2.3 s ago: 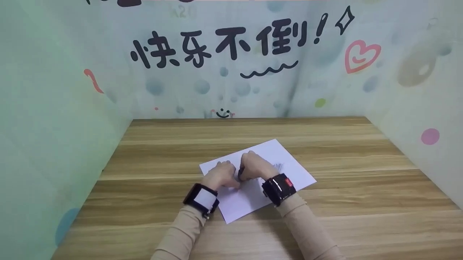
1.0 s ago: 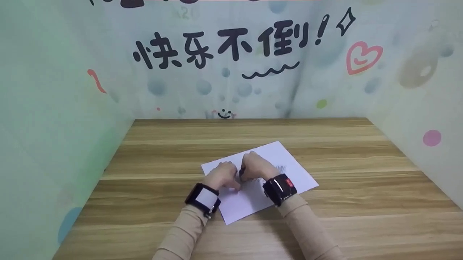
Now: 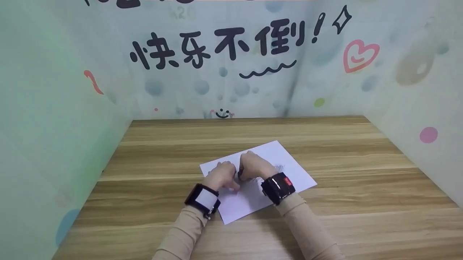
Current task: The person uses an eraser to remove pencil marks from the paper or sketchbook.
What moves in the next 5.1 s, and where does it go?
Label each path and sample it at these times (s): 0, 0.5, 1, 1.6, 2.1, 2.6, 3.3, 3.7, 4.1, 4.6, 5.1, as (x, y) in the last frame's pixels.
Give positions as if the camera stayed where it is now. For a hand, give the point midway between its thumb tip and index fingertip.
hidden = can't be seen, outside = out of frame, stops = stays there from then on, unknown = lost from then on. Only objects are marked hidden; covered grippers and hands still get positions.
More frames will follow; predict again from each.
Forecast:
dark gray eraser: (240, 172) (240, 173) (244, 162) (243, 167) (241, 167) (242, 170) (240, 171) (242, 168) (243, 166) stops

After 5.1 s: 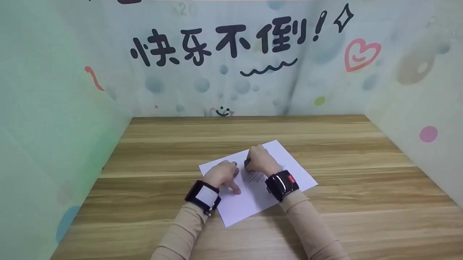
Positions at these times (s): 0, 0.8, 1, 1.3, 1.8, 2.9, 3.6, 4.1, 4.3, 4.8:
dark gray eraser: (247, 163) (256, 160) (253, 161) (247, 164) (242, 167) (244, 168) (246, 166) (246, 164) (245, 167) (245, 171)
left hand: (235, 181) (236, 181) (241, 175) stops

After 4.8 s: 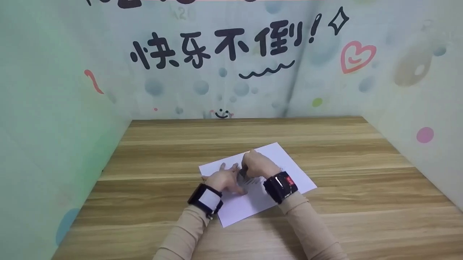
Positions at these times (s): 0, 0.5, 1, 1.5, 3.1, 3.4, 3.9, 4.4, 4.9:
dark gray eraser: (244, 172) (242, 169) (242, 168) hidden (243, 168) (245, 170) (246, 176) (254, 159) (247, 174)

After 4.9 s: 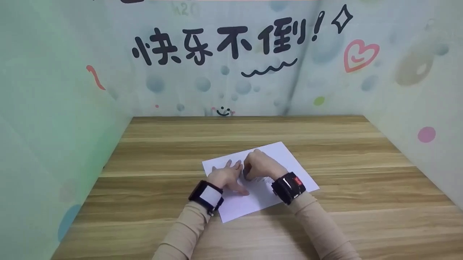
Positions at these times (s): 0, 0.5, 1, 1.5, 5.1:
dark gray eraser: (246, 173) (245, 175) (252, 157) (258, 155) (254, 163)
right hand: (247, 169) (247, 171) (250, 159) (254, 155) (255, 162)

